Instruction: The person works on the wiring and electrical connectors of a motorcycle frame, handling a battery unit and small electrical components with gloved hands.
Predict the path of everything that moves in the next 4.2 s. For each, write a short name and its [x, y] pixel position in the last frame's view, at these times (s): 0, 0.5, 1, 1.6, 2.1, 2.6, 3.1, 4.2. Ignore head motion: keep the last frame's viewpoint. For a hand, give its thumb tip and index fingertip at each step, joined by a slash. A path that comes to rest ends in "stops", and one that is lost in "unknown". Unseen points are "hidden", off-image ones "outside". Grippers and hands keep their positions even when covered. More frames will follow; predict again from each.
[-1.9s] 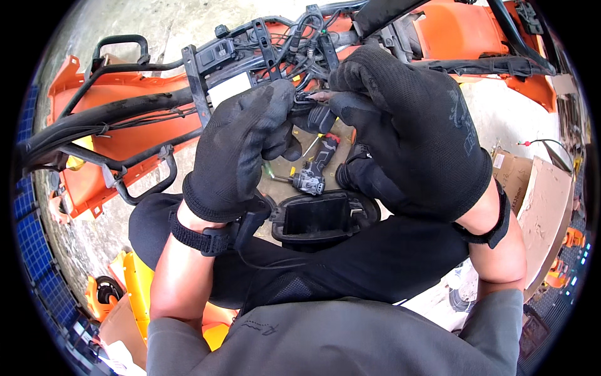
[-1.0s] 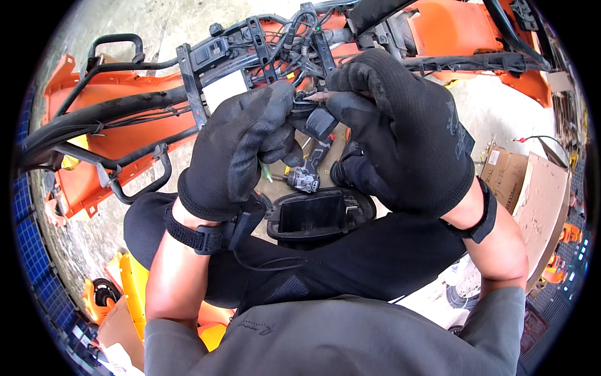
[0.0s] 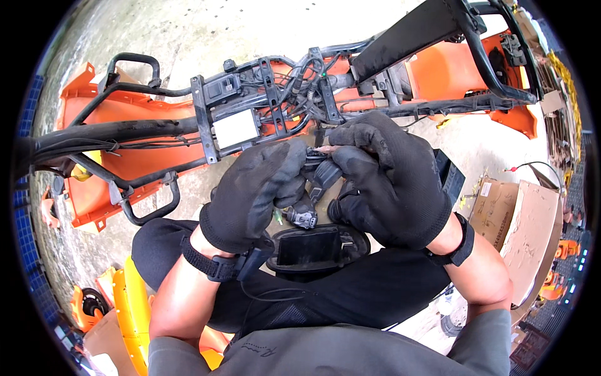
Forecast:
black wired fuse holder with cap: [316, 157] [320, 150] [320, 158] [324, 159] [327, 160] [320, 165] [320, 164] [298, 131]
thin rusty metal blade: [325, 149] [333, 142] [322, 119] [321, 128] [331, 122] [349, 154] [392, 148] [359, 139]
left hand: [304, 187]/[306, 148] [288, 132]/[307, 162] [302, 172]/[313, 146] [301, 183]/[319, 152] [314, 183]/[311, 155] [295, 155]/[314, 157] [298, 148]/[318, 160] [270, 122]/[297, 140]
right hand: [343, 158]/[346, 146] [356, 147]/[346, 137] [342, 162]/[335, 135] [349, 165]/[338, 141] [353, 148]/[352, 136] [370, 159]/[355, 143] [371, 163]/[353, 145] [379, 137]/[367, 135]

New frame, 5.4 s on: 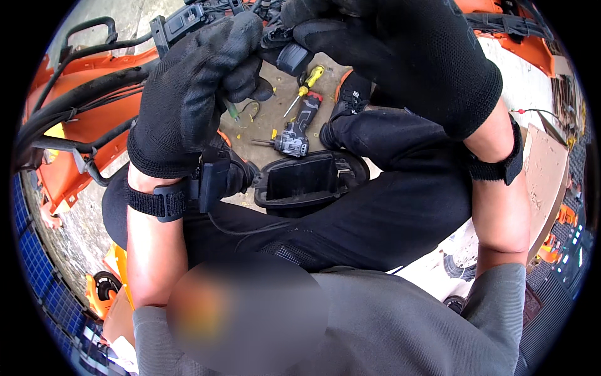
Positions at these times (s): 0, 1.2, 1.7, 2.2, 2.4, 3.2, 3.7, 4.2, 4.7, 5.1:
black wired fuse holder with cap: [275, 38] [290, 62] [292, 62] [267, 36] [249, 25] [186, 26] [199, 20] [194, 16] hidden hidden
thin rusty metal blade: hidden [287, 14] [287, 14] outside outside [427, 61] [439, 83] [436, 47] [122, 254] hidden
left hand: [229, 66]/[243, 39] [264, 49]/[283, 61] [272, 47]/[286, 66] [223, 24]/[250, 57] [208, 11]/[244, 41] [150, 36]/[179, 34] [144, 52]/[175, 24] outside outside outside
right hand: [312, 33]/[313, 6] [322, 59]/[308, 33] [321, 53]/[306, 29] outside outside [326, 79]/[325, 77] [439, 89]/[442, 90] [463, 52]/[450, 39] [114, 245]/[104, 247] [102, 269]/[94, 257]

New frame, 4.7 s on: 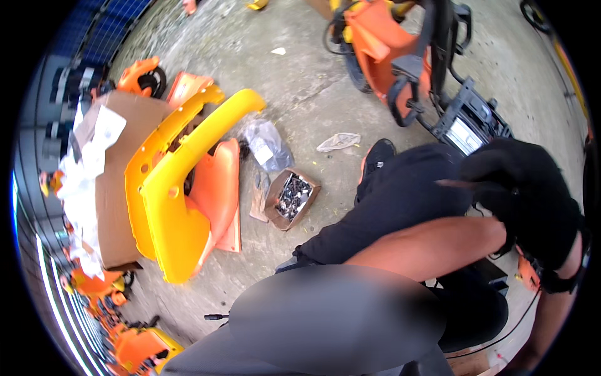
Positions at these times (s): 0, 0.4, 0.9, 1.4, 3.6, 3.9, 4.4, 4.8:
left hand: [558, 215]/[554, 206] [548, 223]/[547, 214] [545, 206]/[548, 196] [515, 136]/[524, 130] [523, 219]/[519, 208] [519, 218]/[519, 205] [523, 217]/[520, 214] [522, 211]/[522, 212]
right hand: [483, 190]/[469, 171] [424, 151]/[405, 125] [482, 289]/[477, 278] [446, 189]/[444, 189] [522, 238]/[525, 240] [517, 238]/[523, 237] [516, 236]/[519, 236] [522, 231]/[525, 231]

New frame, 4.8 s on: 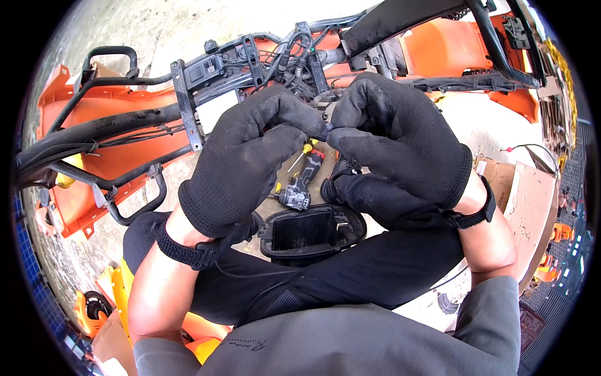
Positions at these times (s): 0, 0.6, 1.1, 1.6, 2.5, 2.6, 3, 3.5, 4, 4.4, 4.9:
black wired fuse holder with cap: [324, 124] [324, 128] [322, 133] [319, 133] [310, 111] [307, 110] [313, 119] [327, 119] [307, 122] [293, 116] [295, 121]
left hand: [302, 135]/[315, 124] [305, 129]/[308, 130] [311, 128]/[311, 135] [306, 128]/[306, 133] [277, 105]/[298, 99] [274, 97]/[295, 90] [281, 101]/[301, 88] [288, 125]/[331, 84] [284, 126]/[304, 88] [286, 124]/[303, 81] [291, 133]/[297, 96]
right hand: [344, 143]/[350, 134] [349, 133]/[341, 118] [344, 134]/[328, 121] [342, 139]/[321, 121] [337, 111]/[328, 94] [342, 89]/[331, 88] [324, 90]/[323, 97] [345, 79]/[346, 88] [334, 92]/[328, 97] [340, 85]/[336, 102] [354, 93]/[351, 85]

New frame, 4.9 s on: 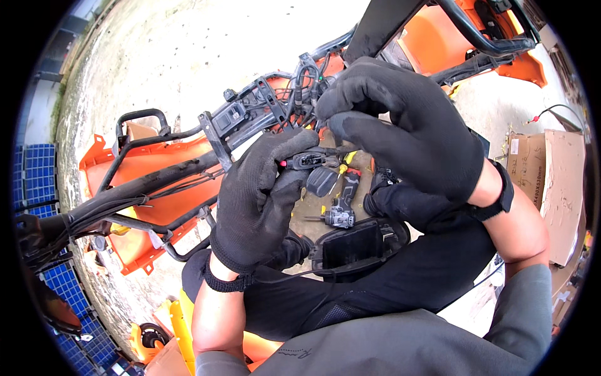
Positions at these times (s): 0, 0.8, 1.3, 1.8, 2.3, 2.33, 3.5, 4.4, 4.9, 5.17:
black wired fuse holder with cap: [308, 161] [305, 163] [307, 161] [309, 164] [305, 141] [306, 141] [314, 149] [323, 151] [322, 158] [317, 149]
left hand: [306, 172]/[306, 138] [299, 176]/[306, 142] [303, 176]/[307, 140] [305, 178]/[311, 143] [299, 162]/[305, 126] [299, 163]/[305, 126] [308, 165]/[310, 134] [316, 171]/[320, 141] [316, 173]/[321, 149] [311, 163]/[315, 137]
right hand: [349, 126]/[345, 120] [336, 172]/[323, 143] [335, 164]/[329, 141] [335, 162]/[323, 143] [363, 122]/[347, 111] [361, 122]/[345, 113] [318, 135]/[339, 137] [348, 144]/[341, 126] [344, 151]/[336, 138] [345, 141]/[338, 126]

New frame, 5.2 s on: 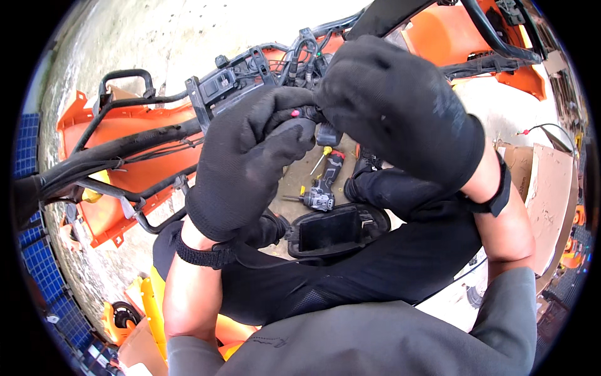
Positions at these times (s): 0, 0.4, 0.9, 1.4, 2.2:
black wired fuse holder with cap: [314, 114] [284, 119] [280, 103] [282, 97] [286, 96]
left hand: [307, 126]/[312, 102] [271, 132]/[285, 88] [276, 116]/[286, 80] [278, 109]/[287, 73] [279, 109]/[285, 87]
right hand: [345, 109]/[342, 90] [349, 115]/[335, 112] [355, 112]/[334, 93] [353, 109]/[340, 95] [349, 104]/[342, 100]

